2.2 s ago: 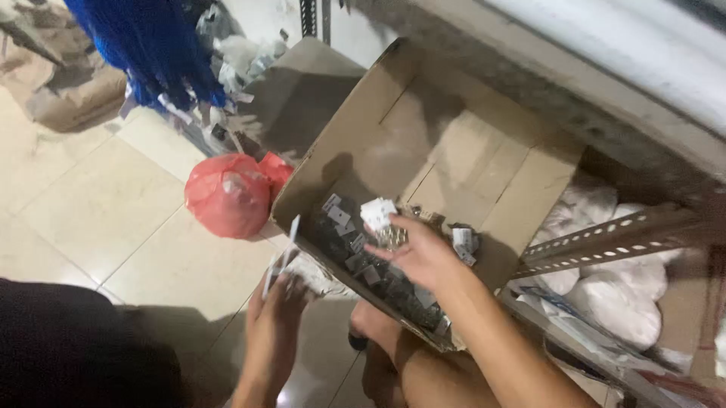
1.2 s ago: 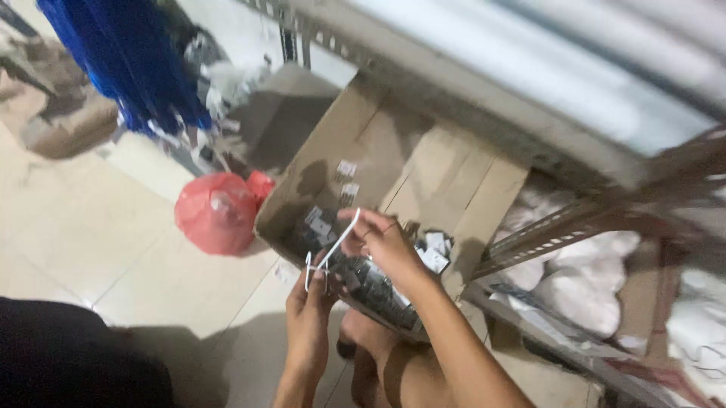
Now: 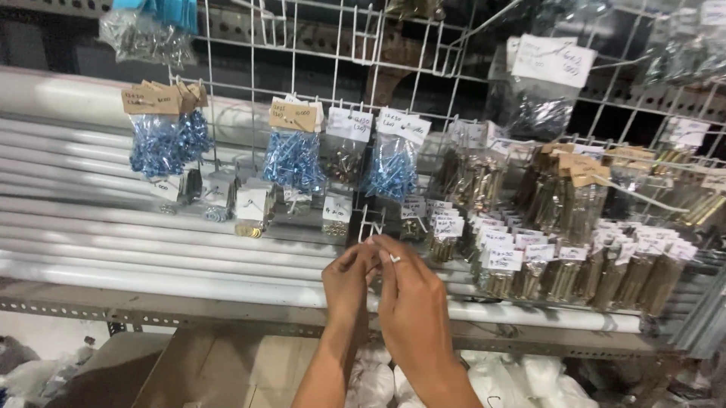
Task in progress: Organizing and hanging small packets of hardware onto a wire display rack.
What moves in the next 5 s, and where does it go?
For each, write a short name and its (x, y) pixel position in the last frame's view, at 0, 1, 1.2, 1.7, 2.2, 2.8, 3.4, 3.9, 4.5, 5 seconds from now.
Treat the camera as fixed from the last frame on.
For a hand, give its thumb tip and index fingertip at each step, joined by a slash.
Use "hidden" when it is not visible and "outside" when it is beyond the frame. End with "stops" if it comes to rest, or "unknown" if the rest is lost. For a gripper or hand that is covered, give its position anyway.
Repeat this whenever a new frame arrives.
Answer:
white wire display hook: (380, 240) (390, 214) (383, 221) (380, 233) (388, 221) stops
left hand: (373, 248)/(376, 246) (381, 214)/(382, 216) (377, 222)/(377, 222) (376, 235)/(374, 239) (381, 266)/(394, 265) (485, 293)/(488, 274) (490, 284)/(493, 261) (490, 217)/(497, 181) (545, 239)/(545, 215) (570, 211)/(519, 171)
right hand: (385, 257)/(371, 239) (387, 216)/(380, 204) (383, 225)/(374, 205) (384, 234)/(372, 212) (397, 290)/(396, 255) (518, 304)/(510, 276) (531, 292)/(523, 266) (637, 226)/(663, 198) (612, 215)/(604, 195) (645, 193)/(604, 179)

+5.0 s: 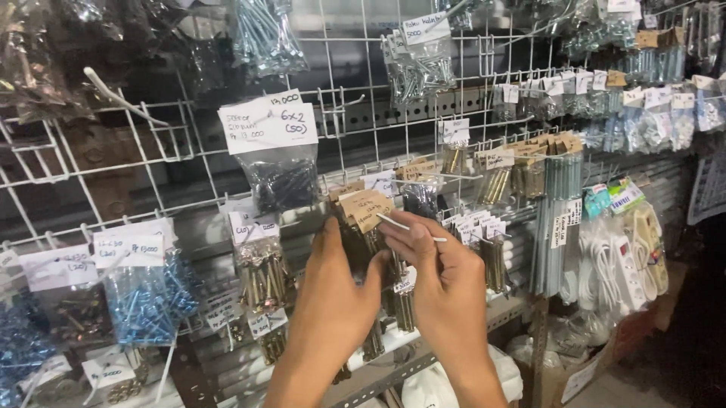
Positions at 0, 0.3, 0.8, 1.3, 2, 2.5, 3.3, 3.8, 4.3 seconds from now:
white wire display hook: (335, 113) (335, 113) (335, 113) (335, 113) (335, 113) (337, 105) (271, 222) (215, 237) outside
left hand: (382, 251)/(330, 219) (377, 250)/(337, 219) (376, 245)/(334, 217) (368, 248)/(337, 215) (367, 274)/(323, 227) (369, 291)/(332, 238) (159, 365)/(167, 321) outside/(82, 398) outside
right hand: (418, 227)/(389, 216) (423, 229)/(391, 223) (418, 231)/(386, 226) (407, 223)/(378, 223) (428, 265)/(423, 209) (361, 98)/(345, 90) (356, 200)/(331, 182) (283, 247)/(269, 216) outside/(105, 390)

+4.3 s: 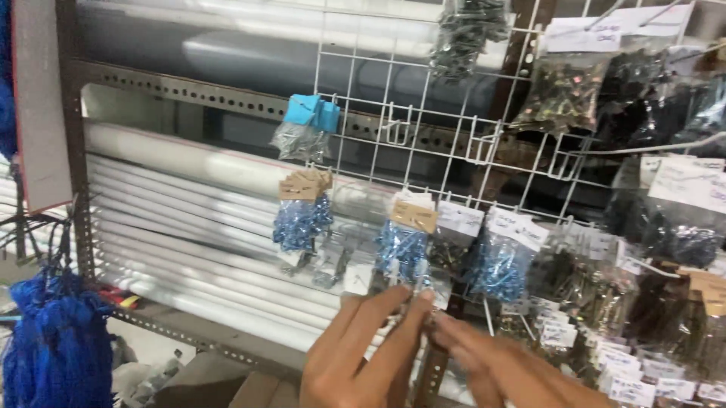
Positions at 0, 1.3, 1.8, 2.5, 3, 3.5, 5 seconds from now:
white wire display hook: (411, 283) (363, 199) (359, 183) (348, 196) (346, 196) (347, 195) hidden
left hand: (427, 329)/(433, 296) (357, 209)/(373, 198) (354, 188)/(365, 177) (342, 209)/(358, 205) (337, 208)/(351, 206) (337, 206)/(351, 203) (421, 219)/(412, 186)
right hand: (460, 367)/(442, 306) (405, 284)/(408, 240) (423, 289)/(429, 244) (436, 300)/(442, 256) (451, 307)/(455, 267) (468, 317)/(469, 278) (491, 292)/(499, 237)

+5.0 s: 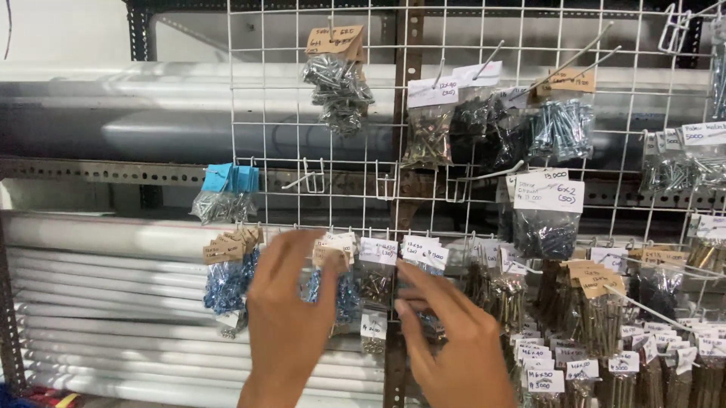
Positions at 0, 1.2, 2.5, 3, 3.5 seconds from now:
left hand: (333, 255)/(322, 227) (294, 174)/(285, 149) (444, 318)/(445, 273) (468, 315)/(463, 249) (433, 232)/(396, 190)
right hand: (401, 306)/(401, 258) (454, 326)/(447, 295) (676, 367)/(667, 331) (700, 321)/(698, 284) (542, 239)/(559, 159)

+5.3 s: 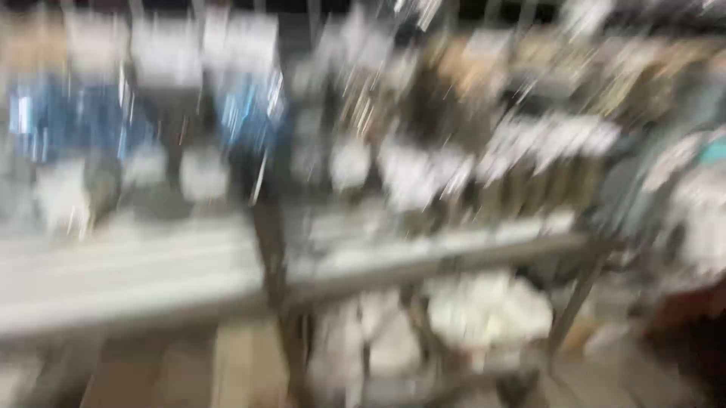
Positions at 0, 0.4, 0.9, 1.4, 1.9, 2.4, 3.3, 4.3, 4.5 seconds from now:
left hand: outside/(223, 376) outside outside outside outside outside outside outside outside
right hand: (301, 403)/(271, 389) outside/(285, 393) (307, 401)/(284, 395) (305, 405)/(280, 398) (306, 403)/(284, 395) outside/(284, 398) outside/(274, 403) outside/(272, 407) (290, 403)/(279, 399)

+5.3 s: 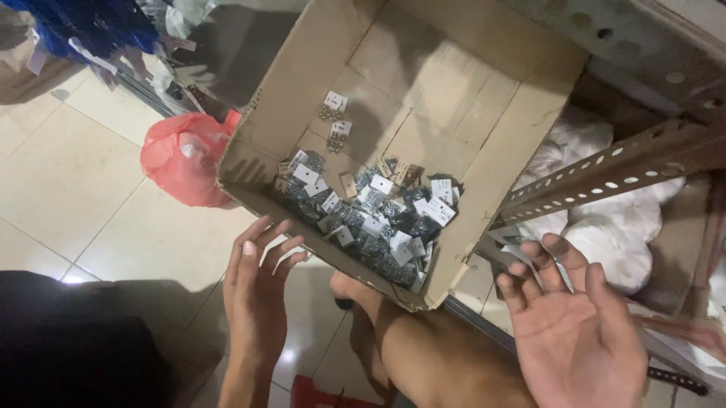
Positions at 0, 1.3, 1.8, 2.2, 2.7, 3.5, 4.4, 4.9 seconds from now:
small white-labeled packet of nuts: (332, 107) (339, 120) (359, 125) (360, 163) (345, 157) (331, 105) (342, 138) (447, 284)
small white-labeled packet of nuts: (338, 135) (338, 135) (357, 154) (373, 169) (367, 173) (384, 163) (412, 147) (487, 246)
left hand: (250, 245)/(272, 222) (343, 129)/(344, 116) (365, 143)/(363, 127) (363, 187)/(362, 156) (354, 172)/(335, 145) (334, 115)/(323, 109) (340, 133)/(339, 125) (405, 250)/(424, 224)
right hand: (600, 271)/(552, 244) (588, 282)/(540, 258) (445, 206)/(437, 189) (369, 167)/(371, 163) (368, 166)/(366, 157) (387, 153)/(389, 150) (424, 142)/(427, 138) (569, 299)/(568, 293)

